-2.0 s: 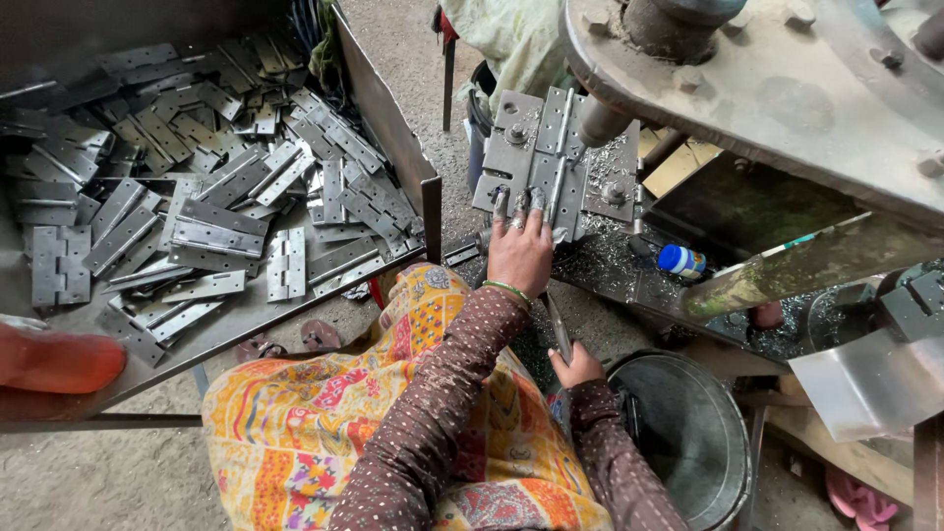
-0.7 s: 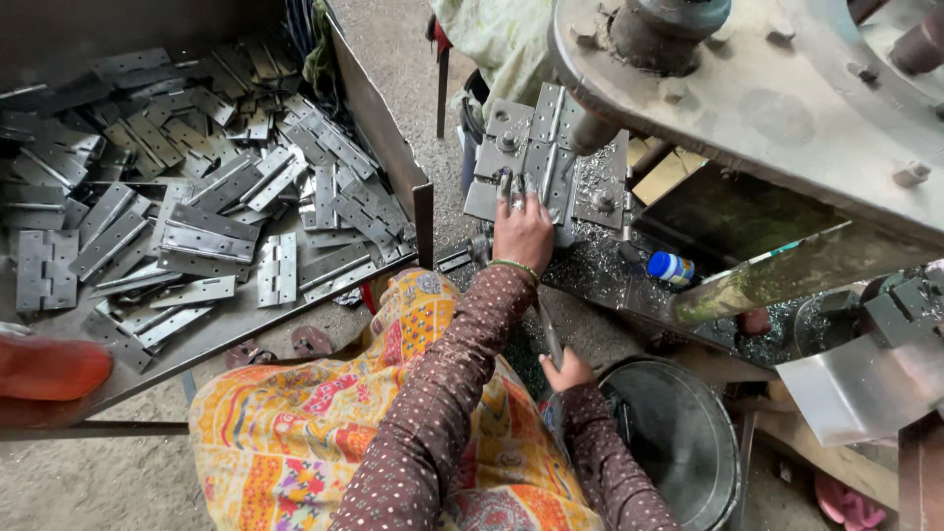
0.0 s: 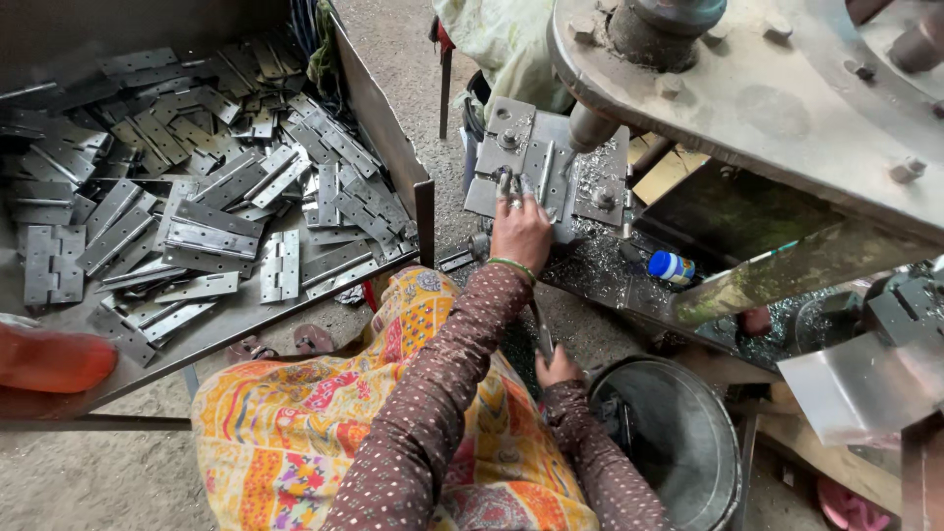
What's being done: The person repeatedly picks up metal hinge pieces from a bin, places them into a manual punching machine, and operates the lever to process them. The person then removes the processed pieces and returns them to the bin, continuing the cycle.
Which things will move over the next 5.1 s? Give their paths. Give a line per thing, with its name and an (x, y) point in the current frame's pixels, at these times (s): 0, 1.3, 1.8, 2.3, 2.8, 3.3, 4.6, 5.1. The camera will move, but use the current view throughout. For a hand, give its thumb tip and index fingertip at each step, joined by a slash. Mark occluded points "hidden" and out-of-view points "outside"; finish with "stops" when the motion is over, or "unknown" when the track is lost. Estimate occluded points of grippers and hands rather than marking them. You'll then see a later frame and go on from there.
steel butt hinge: (544, 174) (559, 140) (553, 208) (562, 210) (562, 196) (552, 204) (553, 185) (551, 173)
metal machine lever handle: (543, 336) (551, 336) (570, 320) (573, 314) (571, 322) (565, 319) (566, 322) (553, 332)
left hand: (539, 215)/(535, 205) (547, 177)/(546, 175) (547, 257)/(546, 238) (550, 224)/(545, 206) (559, 205)/(554, 188) (558, 227)/(545, 214) (545, 220)/(539, 209) (545, 215)/(541, 203)
right hand: (539, 351)/(557, 354) (547, 349)/(563, 345) (562, 343)/(584, 348) (562, 345)/(583, 349) (562, 345)/(582, 350) (559, 346)/(582, 347) (558, 346)/(580, 352) (548, 348)/(565, 344)

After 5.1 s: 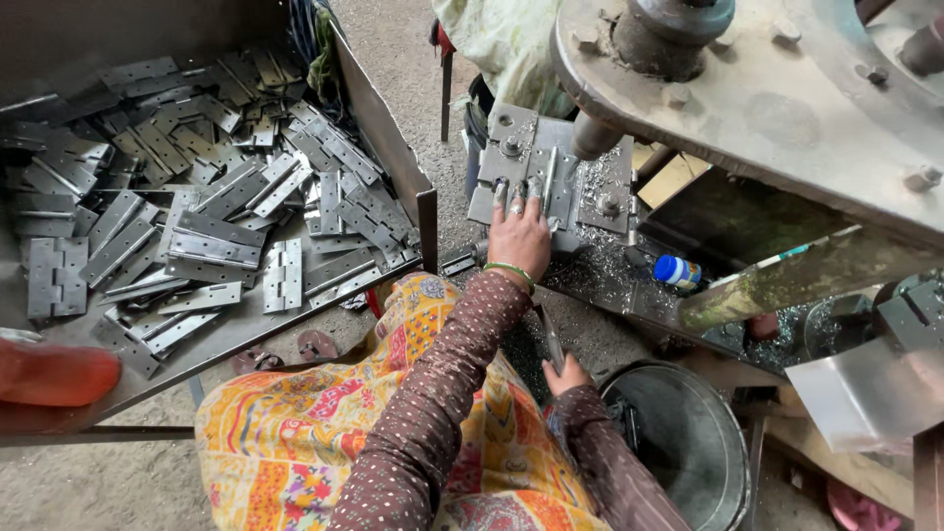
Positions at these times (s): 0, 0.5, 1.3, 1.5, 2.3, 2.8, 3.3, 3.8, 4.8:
steel butt hinge: (549, 181) (559, 161) (570, 130) stops
steel butt hinge: (345, 285) (345, 285) (345, 285) (345, 285) (345, 285) (345, 285) (345, 285) (345, 275) (543, 309)
metal machine lever handle: (552, 341) (551, 337) (544, 344) (545, 339) (531, 325) (535, 323) (540, 322) (540, 319) (565, 327)
left hand: (542, 226)/(538, 214) (546, 221)/(543, 215) (525, 245)/(528, 225) (384, 271)/(386, 242) (263, 273)/(268, 275) (301, 285)/(288, 255) (281, 288)/(280, 265) (316, 302)/(311, 280) (530, 339)/(529, 316)
right hand: (546, 358)/(563, 353) (541, 360)/(557, 360) (546, 346)/(567, 339) (565, 349)/(582, 359) (576, 334)/(598, 343) (575, 337)/(593, 345) (575, 336)/(594, 344) (571, 329)/(593, 337) (589, 337)/(589, 321)

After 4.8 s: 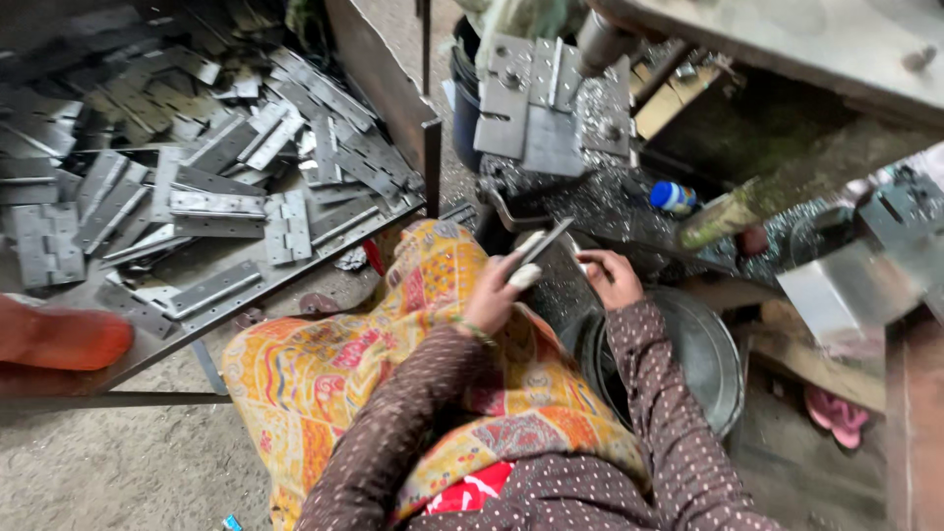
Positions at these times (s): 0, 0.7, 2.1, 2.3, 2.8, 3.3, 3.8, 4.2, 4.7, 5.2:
steel butt hinge: (537, 249) (575, 268) (556, 137) (550, 131) (546, 131) (544, 119) (547, 114) (552, 98) (559, 83) (557, 81)
metal machine lever handle: (575, 254) (575, 254) (594, 241) (583, 245) (577, 249) (572, 256) (560, 265) (575, 251) (583, 243) (574, 261)
left hand: (530, 275)/(526, 255) (556, 284)/(558, 258) (550, 171)/(547, 156) (546, 175)/(542, 161) (543, 168)/(537, 155) (543, 154)/(537, 144) (542, 155)/(535, 144) (549, 140)/(541, 126) (545, 135)/(544, 129) (547, 119)/(544, 122)
right hand: (585, 268)/(583, 255) (601, 254)/(585, 249) (571, 282)/(592, 278) (566, 292)/(585, 284) (562, 295)/(578, 293) (558, 294)/(573, 294) (547, 298)/(559, 297) (562, 297)/(575, 294) (566, 293)/(588, 292) (555, 294)/(569, 291)

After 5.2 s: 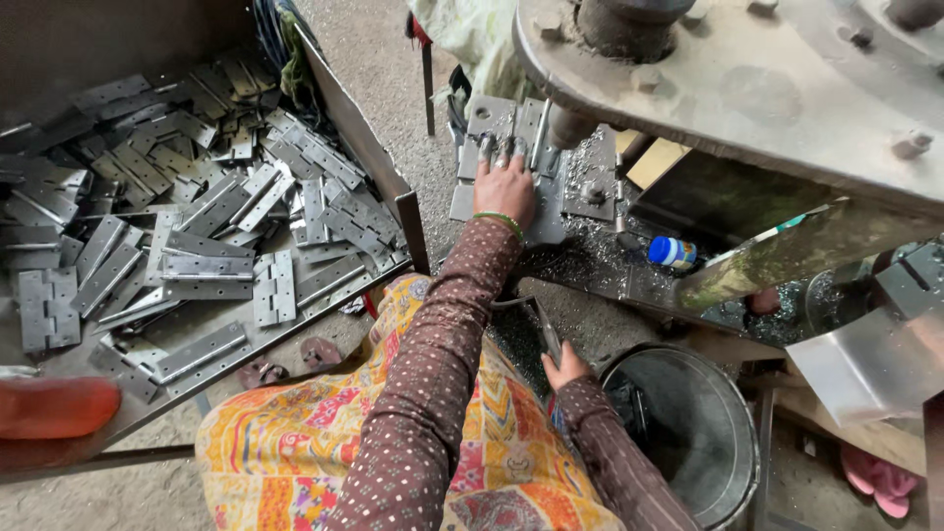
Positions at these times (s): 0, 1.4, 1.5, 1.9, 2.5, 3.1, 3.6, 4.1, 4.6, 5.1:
steel butt hinge: (537, 139) (523, 197) (526, 198) (530, 196) (523, 172) (529, 156) (532, 153) (531, 129) stops
steel butt hinge: (274, 288) (274, 288) (274, 288) (274, 288) (274, 288) (274, 288) (274, 288) (274, 288) (274, 288) (268, 264)
metal machine lever handle: (547, 335) (554, 318) (555, 318) (551, 325) (546, 324) (550, 320) (554, 328) (546, 329) (560, 309) (562, 307)
left hand: (524, 180)/(523, 181) (527, 216)/(498, 186) (538, 239)/(499, 221) (523, 240)/(518, 225) (518, 212)/(512, 198) (520, 206)/(517, 196) (515, 209)/(517, 201) (521, 204)/(519, 205) (286, 292)/(254, 282) (275, 292)/(263, 282)

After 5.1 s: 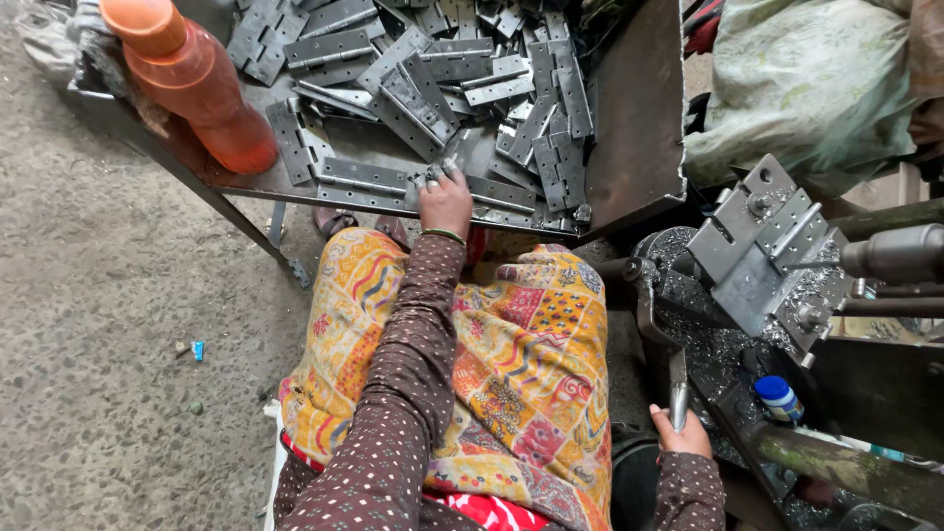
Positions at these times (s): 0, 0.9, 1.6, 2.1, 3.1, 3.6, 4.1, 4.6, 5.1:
steel butt hinge: (463, 156) (672, 217) (749, 306) (765, 304) (768, 295) (770, 270) (763, 274) (793, 260) (802, 259)
metal machine lever handle: (679, 391) (663, 396) (660, 396) (638, 398) (631, 394) (630, 388) (614, 388) (644, 389) (645, 396)
left hand: (451, 185)/(448, 169) (639, 206)/(643, 190) (720, 324)/(732, 274) (736, 333)/(737, 305) (728, 317)/(728, 300) (738, 296)/(737, 277) (735, 296)/(731, 279) (756, 287)/(752, 270) (743, 288)/(745, 278)
right hand: (651, 409)/(657, 420) (642, 407)/(653, 419) (634, 414)/(653, 426) (619, 413)/(630, 420) (616, 405)/(631, 412) (612, 405)/(621, 416) (606, 405)/(617, 414) (626, 415)/(636, 428) (621, 423)/(629, 432)

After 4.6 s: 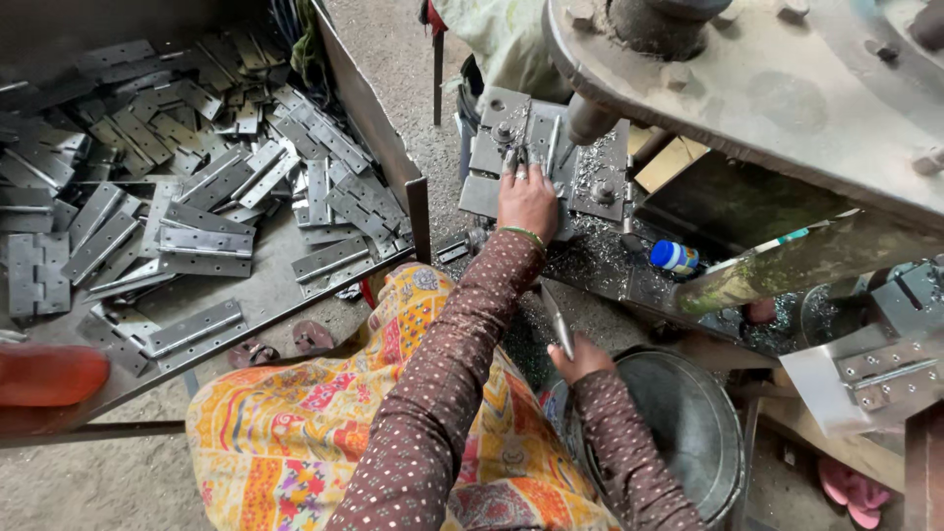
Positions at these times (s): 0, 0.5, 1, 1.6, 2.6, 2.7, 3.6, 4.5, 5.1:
steel butt hinge: (550, 152) (551, 148) (550, 139) (572, 253) (545, 207) (551, 196) (545, 168) (552, 155) (559, 135)
metal machine lever handle: (556, 320) (563, 325) (544, 337) (565, 320) (567, 321) (569, 316) (559, 319) (544, 333) (553, 329)
left hand: (544, 190)/(536, 179) (531, 200)/(534, 189) (536, 176)/(533, 174) (558, 263)/(553, 252) (543, 237)/(526, 203) (552, 243)/(541, 215) (538, 210)/(533, 197) (540, 205)/(537, 193) (541, 182)/(538, 174)
right hand: (555, 352)/(574, 355) (557, 361)/(573, 362) (541, 352)/(557, 352) (556, 345)/(578, 344) (554, 337)/(568, 358) (554, 338)/(569, 359) (552, 348)/(571, 363) (535, 356)/(553, 364) (545, 349)/(562, 353)

